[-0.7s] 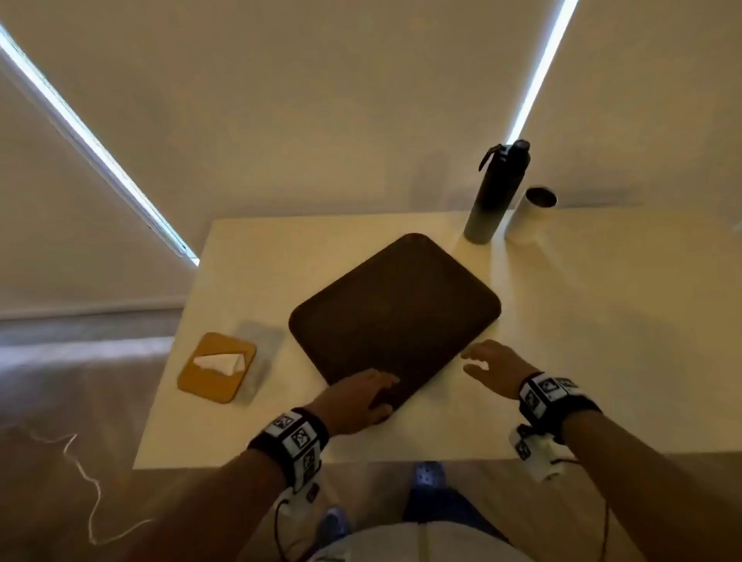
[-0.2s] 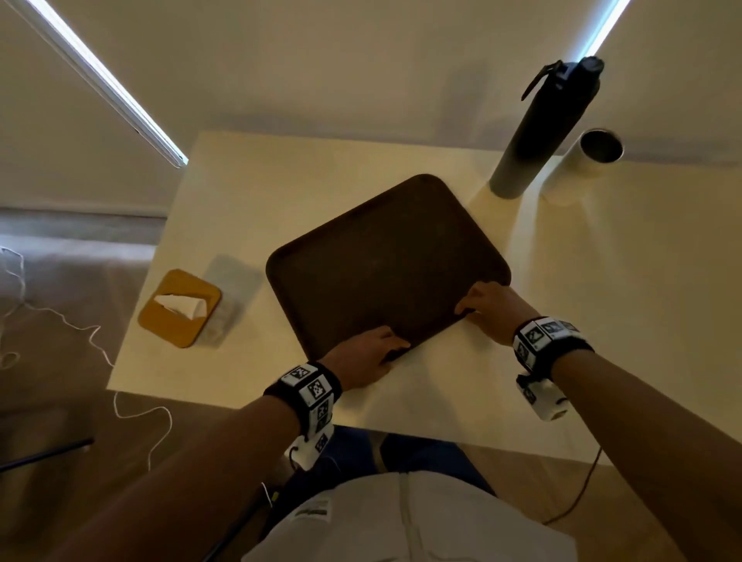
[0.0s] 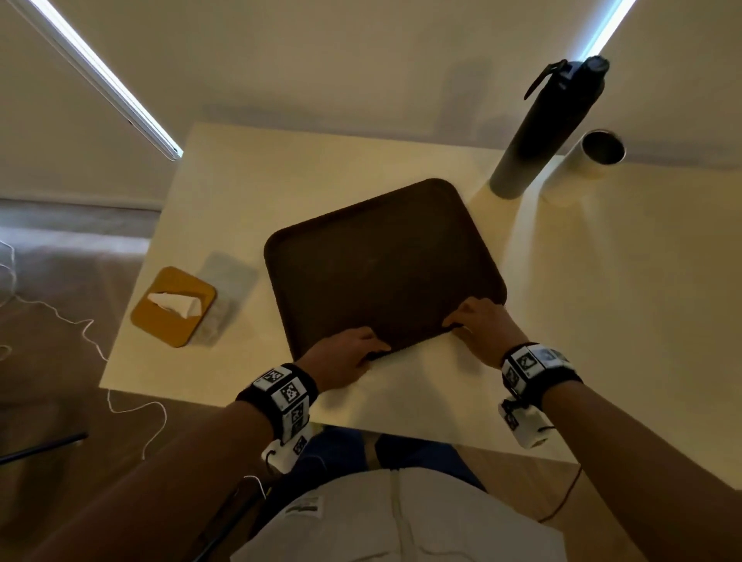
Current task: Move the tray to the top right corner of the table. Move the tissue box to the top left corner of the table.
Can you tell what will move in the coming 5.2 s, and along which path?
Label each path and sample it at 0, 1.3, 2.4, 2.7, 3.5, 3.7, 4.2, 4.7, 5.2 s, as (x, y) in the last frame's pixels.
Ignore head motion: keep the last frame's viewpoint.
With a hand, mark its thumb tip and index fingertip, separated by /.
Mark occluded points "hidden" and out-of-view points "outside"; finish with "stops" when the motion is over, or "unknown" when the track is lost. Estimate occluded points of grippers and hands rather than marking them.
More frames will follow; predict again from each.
dark brown tray: (385, 275) (365, 232) (365, 211) stops
tissue box with orange-brown lid: (174, 306) (174, 306) (174, 306) (174, 306) (184, 308) (181, 299) (201, 157) (220, 147) (222, 148)
left hand: (371, 360)/(389, 345) (292, 290)/(257, 253) (296, 263)/(262, 224) (239, 290)/(215, 258) (152, 342)/(162, 280) (146, 328)/(162, 270) (165, 182)/(179, 139) (192, 170)/(202, 132) (192, 170)/(208, 127)
right hand: (456, 329)/(446, 324) (427, 308)/(466, 282) (427, 288)/(466, 254) (372, 296)/(381, 255) (190, 334)/(204, 281) (182, 326)/(202, 276) (201, 184)/(225, 143) (218, 165)/(240, 131) (194, 185)/(247, 149)

